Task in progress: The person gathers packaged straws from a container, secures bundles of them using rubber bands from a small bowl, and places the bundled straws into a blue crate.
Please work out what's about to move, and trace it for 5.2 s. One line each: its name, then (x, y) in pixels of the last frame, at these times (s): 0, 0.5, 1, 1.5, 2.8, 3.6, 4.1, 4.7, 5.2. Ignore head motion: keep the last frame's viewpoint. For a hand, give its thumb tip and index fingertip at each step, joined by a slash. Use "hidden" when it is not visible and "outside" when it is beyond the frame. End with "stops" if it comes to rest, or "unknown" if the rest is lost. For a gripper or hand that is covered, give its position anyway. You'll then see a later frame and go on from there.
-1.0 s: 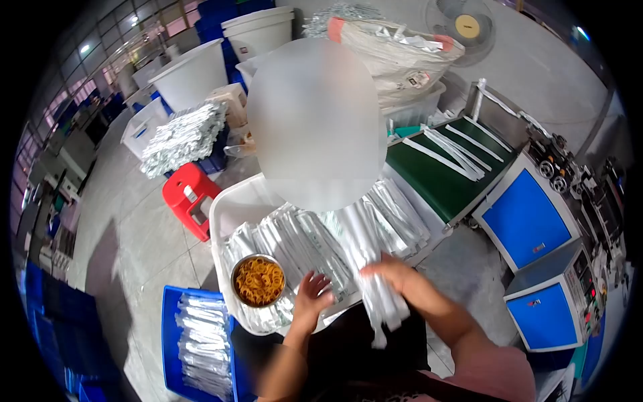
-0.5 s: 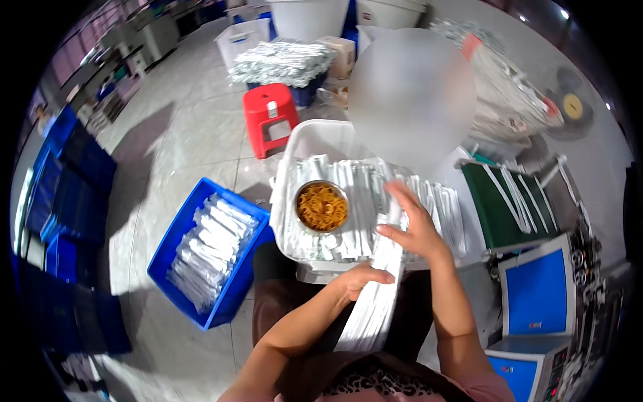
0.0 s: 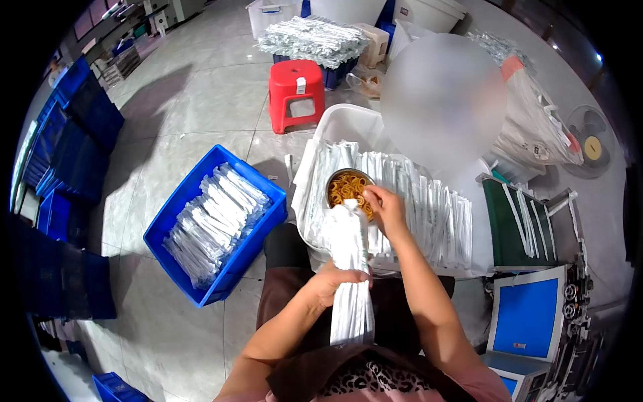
bundle of white wrapped straws: (351, 269) (333, 254) (335, 257) (348, 255) (352, 253) (338, 274) (376, 294) (304, 270) (204, 252)
yellow rubber band: hidden hidden (363, 193) (363, 234) hidden hidden hidden hidden hidden
left hand: (363, 279)/(368, 259) (341, 253)/(337, 231) (347, 256)/(342, 236) (359, 254)/(354, 234) (373, 267)/(369, 251) (341, 286)/(357, 276) (392, 295)/(397, 292) (321, 314)/(310, 293) (219, 266)/(211, 259)
right hand: (364, 195)/(363, 191) (366, 196)/(367, 195) (368, 192)/(365, 189) (362, 238)/(361, 236) (379, 252)/(380, 251) (408, 278)/(405, 279) (394, 271)/(384, 240) (308, 284)/(302, 270) (423, 231)/(429, 225)

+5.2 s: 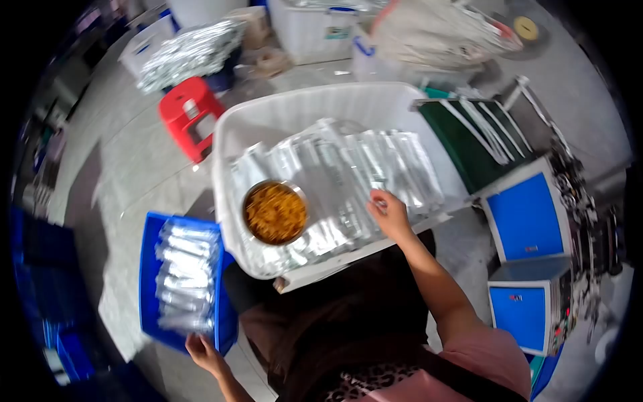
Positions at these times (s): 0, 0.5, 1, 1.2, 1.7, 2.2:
bundle of white wrapped straws: (414, 171) (410, 168) (407, 168) (404, 172) (383, 183) (341, 289)
left hand: (202, 334)/(193, 332) (304, 289)/(299, 283) (308, 286)/(303, 283) (310, 284)/(304, 280) (342, 265)/(324, 248) (340, 292)/(355, 276)
right hand: (368, 204)/(372, 192) (413, 172)/(433, 171) (407, 178)/(410, 176) (404, 177)/(414, 174) (379, 191)/(383, 184) (355, 277)/(385, 213)

